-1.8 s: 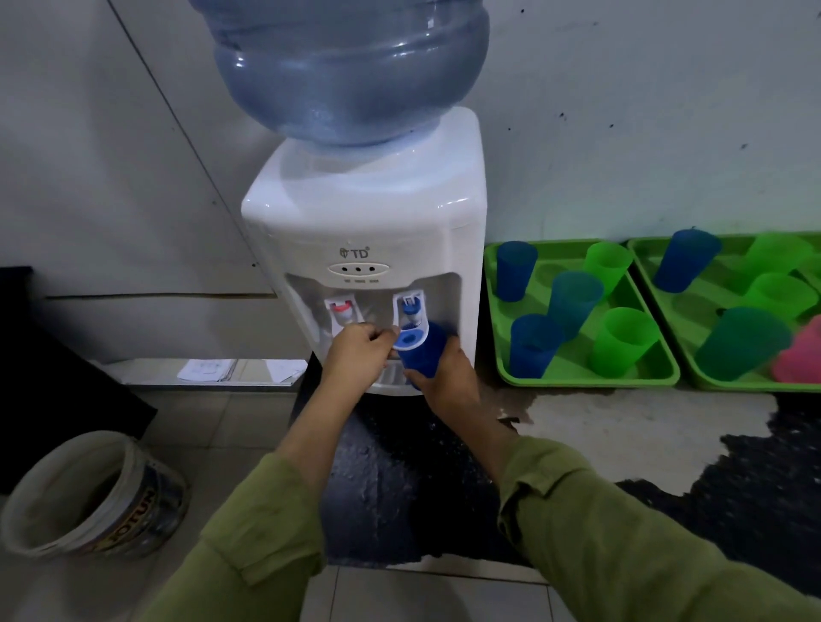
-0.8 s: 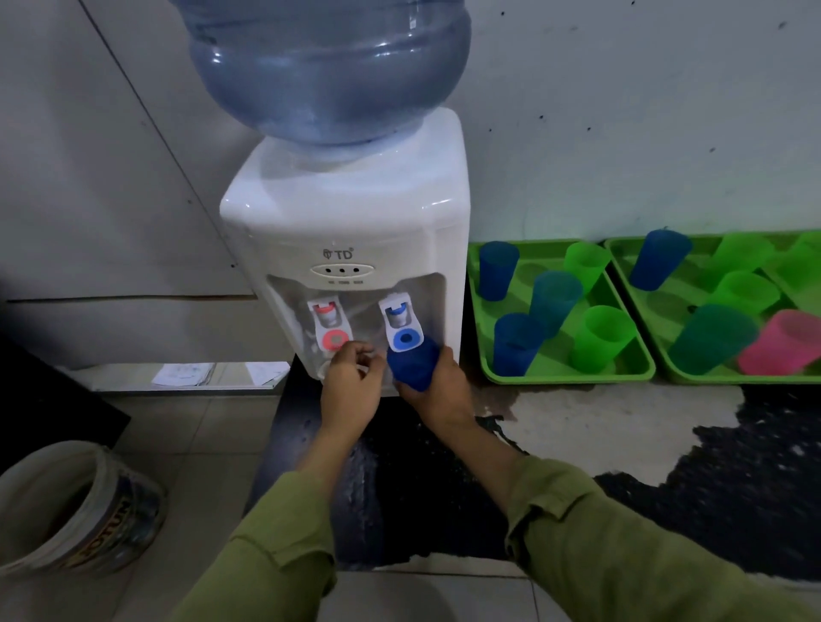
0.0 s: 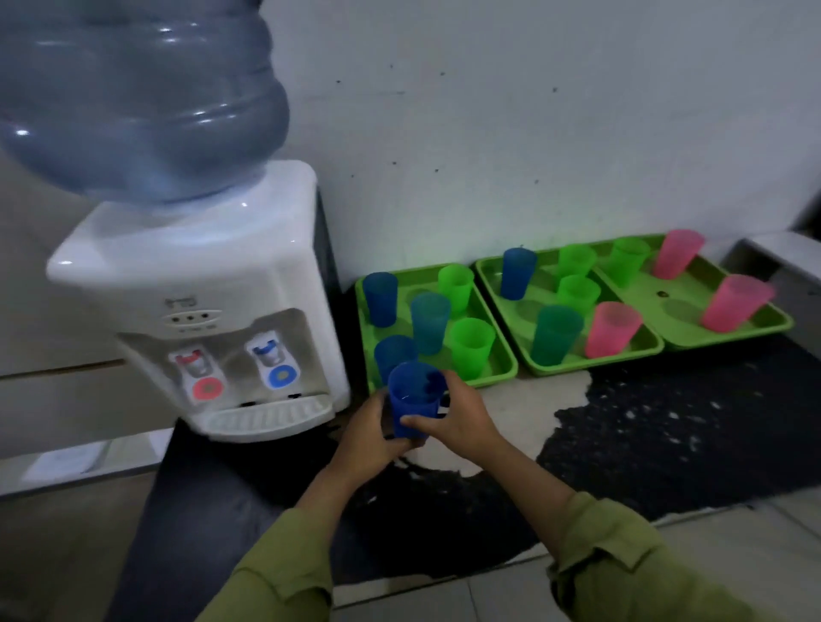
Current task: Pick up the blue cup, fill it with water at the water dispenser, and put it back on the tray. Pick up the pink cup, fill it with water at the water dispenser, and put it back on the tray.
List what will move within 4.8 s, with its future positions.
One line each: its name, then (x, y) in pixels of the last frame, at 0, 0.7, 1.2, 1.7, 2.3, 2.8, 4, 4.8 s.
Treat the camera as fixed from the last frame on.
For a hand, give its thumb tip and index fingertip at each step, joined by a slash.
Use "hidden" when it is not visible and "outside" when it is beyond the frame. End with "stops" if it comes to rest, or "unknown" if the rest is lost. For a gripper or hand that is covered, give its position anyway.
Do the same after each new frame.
blue plastic cup: (416, 395) (596, 371) (675, 327) (659, 301) (664, 309) stops
pink plastic cup: (735, 303) (735, 303) (735, 303) (735, 303) (735, 303) (735, 303) (772, 299) (481, 402)
left hand: (427, 444)/(408, 393) (627, 402)/(600, 366) (707, 350)/(671, 319) (685, 320)/(654, 302) (689, 328)/(652, 305) (768, 321)/(753, 298) (799, 320)/(744, 290) (506, 418)/(465, 385)
right hand: (399, 421)/(423, 378) (660, 383)/(664, 365) (701, 378)/(712, 355) (701, 378)/(712, 356) (704, 376)/(713, 354) (752, 368)/(765, 351) (754, 380)/(765, 363) (537, 424)/(545, 394)

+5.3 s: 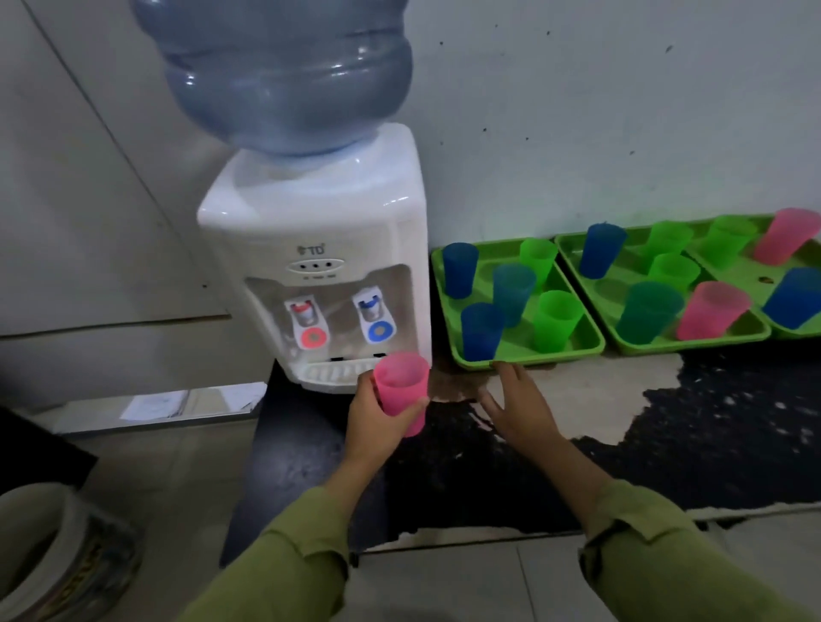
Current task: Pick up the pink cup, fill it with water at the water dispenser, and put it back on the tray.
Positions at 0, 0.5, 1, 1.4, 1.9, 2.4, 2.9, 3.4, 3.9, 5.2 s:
pink plastic cup: (403, 390) (318, 369) (320, 355) (317, 358) (320, 356) (323, 350) stops
red dispenser tap lever: (312, 335) (312, 335) (312, 335) (312, 335) (303, 340) (296, 313) stops
left hand: (427, 402)/(391, 374) (340, 366)/(300, 356) (341, 368)/(310, 341) (331, 369)/(304, 331) (330, 359)/(309, 334) (337, 364)/(308, 332) stops
right hand: (482, 391)/(495, 368) (384, 369)/(395, 341) (354, 390)/(364, 354) (330, 335)/(335, 328) (322, 341)/(325, 348) (336, 298)/(339, 317) (391, 223)/(425, 182) (381, 190)/(407, 175) stops

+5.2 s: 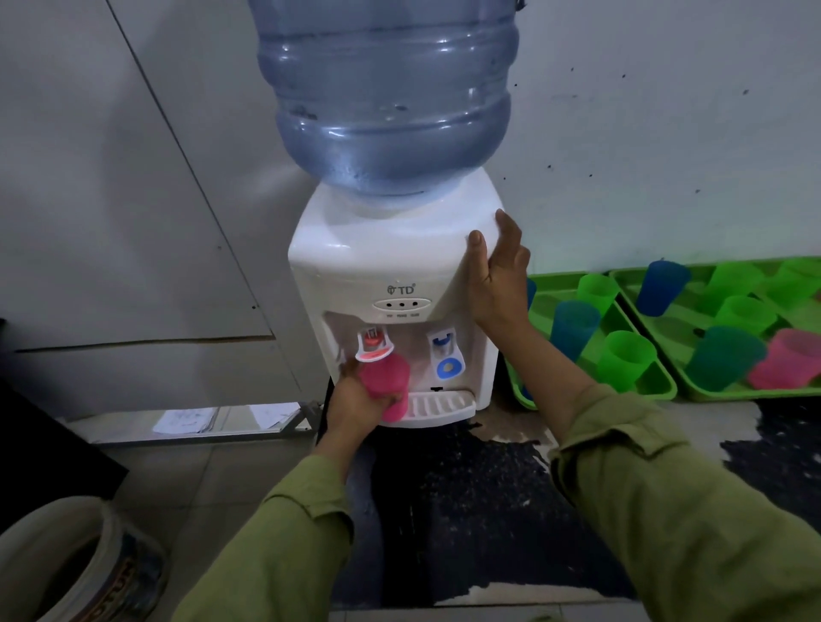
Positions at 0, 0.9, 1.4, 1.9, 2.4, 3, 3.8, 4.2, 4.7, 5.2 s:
pink plastic cup: (386, 383) (388, 382) (387, 383) (388, 393) (387, 392) (396, 408) (644, 440) (768, 413) outside outside
red dispenser tap lever: (375, 350) (375, 350) (373, 352) (380, 370) stops
left hand: (400, 398)/(367, 363) (401, 394)/(372, 363) (404, 396)/(366, 354) (403, 394)/(367, 361) (399, 391)/(370, 368) (418, 420)/(377, 401) (709, 470)/(648, 418) outside/(772, 378) outside outside
right hand: (476, 234)/(498, 211) (423, 327)/(428, 329) (390, 337)/(390, 362) (396, 364)/(406, 376) (391, 364)/(400, 367) (473, 411)/(476, 402) (684, 494)/(672, 417) (789, 442)/(799, 392) outside outside

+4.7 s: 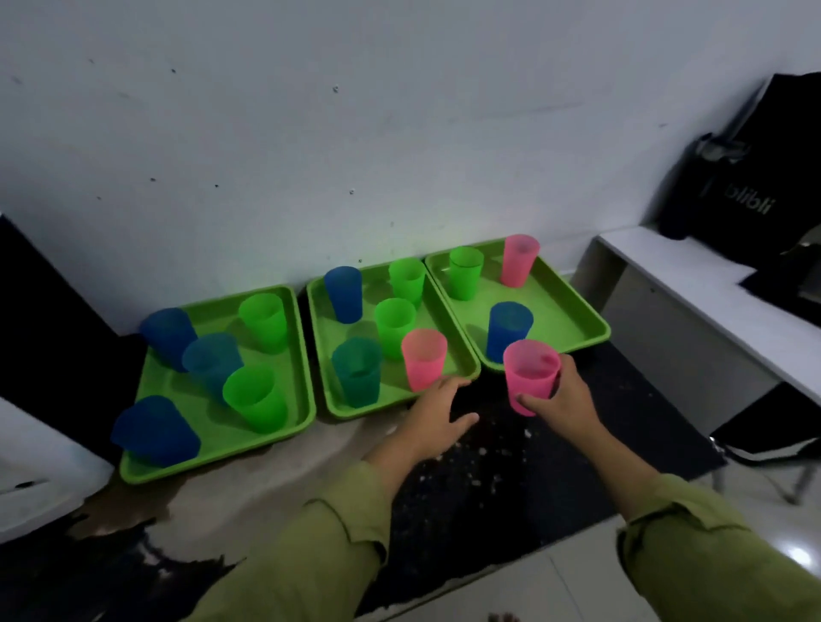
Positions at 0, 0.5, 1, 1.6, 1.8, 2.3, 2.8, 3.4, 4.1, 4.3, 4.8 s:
pink plastic cup: (531, 375) (572, 307) (546, 321) (546, 327) (546, 327) (546, 327) (546, 327) (546, 327) (546, 327) hidden hidden
pink plastic cup: (518, 260) (518, 260) (518, 260) (518, 260) (511, 262) (504, 266) (496, 250) (390, 246) (159, 385) (118, 440) (56, 504)
left hand: (477, 413)/(467, 378) (507, 383)/(477, 353) (506, 385)/(476, 354) (488, 354)/(468, 333) (484, 352)/(461, 329) (485, 351)/(460, 328) (482, 330)/(464, 311) (416, 273)/(379, 235) (116, 435)/(76, 398) (60, 492)/(29, 457) outside
right hand: (517, 401)/(541, 360) (560, 323)/(589, 296) (541, 334)/(564, 311) (538, 273)/(554, 254) (522, 268)/(541, 239) (507, 258)/(528, 238) (502, 240)/(526, 212) (390, 247)/(407, 196) (52, 325)/(95, 302) outside/(27, 329) outside

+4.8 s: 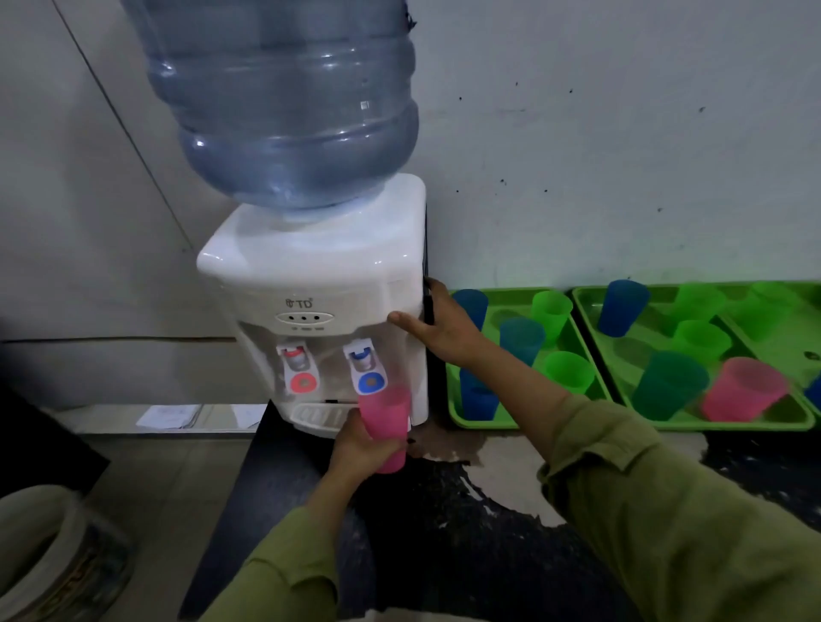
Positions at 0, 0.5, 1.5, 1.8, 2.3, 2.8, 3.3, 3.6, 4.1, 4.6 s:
pink plastic cup: (386, 423) (372, 403) (373, 398) (373, 397) (374, 395) (375, 396) (374, 397) (373, 396) (373, 397) (367, 399)
left hand: (403, 440)/(382, 413) (394, 421)/(361, 389) (389, 418)/(361, 380) (388, 415)/(356, 378) (389, 414)/(355, 377) (387, 416)/(355, 378) (388, 415)/(357, 378) (387, 418)/(359, 379) (391, 420)/(352, 377) (382, 414)/(354, 380)
right hand: (389, 314)/(416, 281) (407, 341)/(433, 320) (374, 358)/(388, 380) (414, 305)/(433, 277) (403, 311)/(422, 236) (405, 311)/(424, 238) (406, 310)/(425, 238) (406, 310)/(427, 244) (394, 331)/(416, 324) (364, 353)/(383, 378)

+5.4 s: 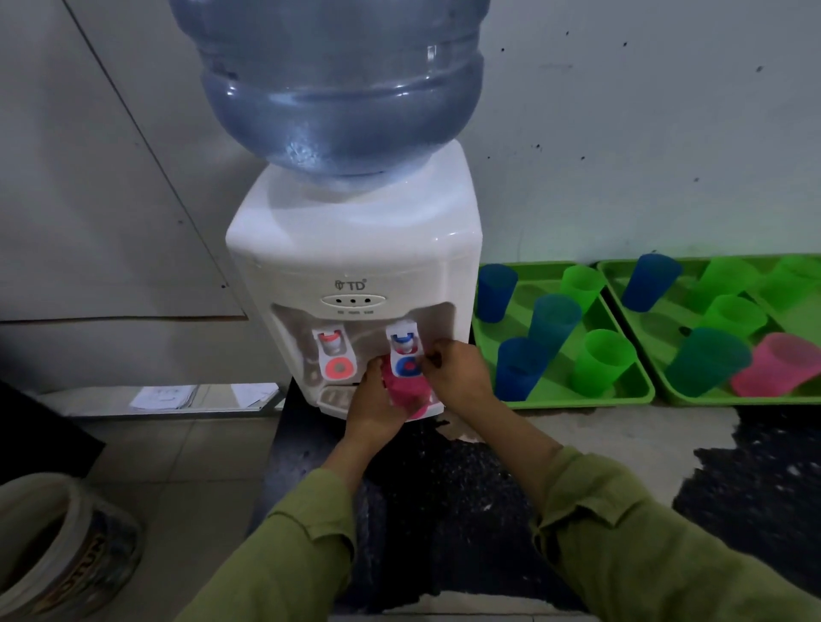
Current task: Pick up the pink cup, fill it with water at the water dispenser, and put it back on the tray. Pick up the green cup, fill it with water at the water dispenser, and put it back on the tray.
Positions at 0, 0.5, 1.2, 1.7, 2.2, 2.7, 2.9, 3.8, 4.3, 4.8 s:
pink plastic cup: (408, 390) (423, 404) (641, 432) (815, 317) outside outside outside outside outside outside
green plastic cup: (792, 281) (792, 281) (792, 281) (792, 281) (792, 281) (792, 281) (792, 281) (792, 281) (802, 272) outside
left hand: (430, 401)/(398, 363) (434, 423)/(402, 382) (628, 442)/(582, 388) (806, 340)/(751, 282) outside/(798, 253) outside/(811, 291) outside/(796, 300) outside/(770, 263) outside/(780, 257) outside/(818, 206)
right hand: (420, 355)/(431, 368) (474, 400)/(473, 390) (647, 470)/(626, 384) (758, 348)/(768, 287) outside outside outside outside outside outside

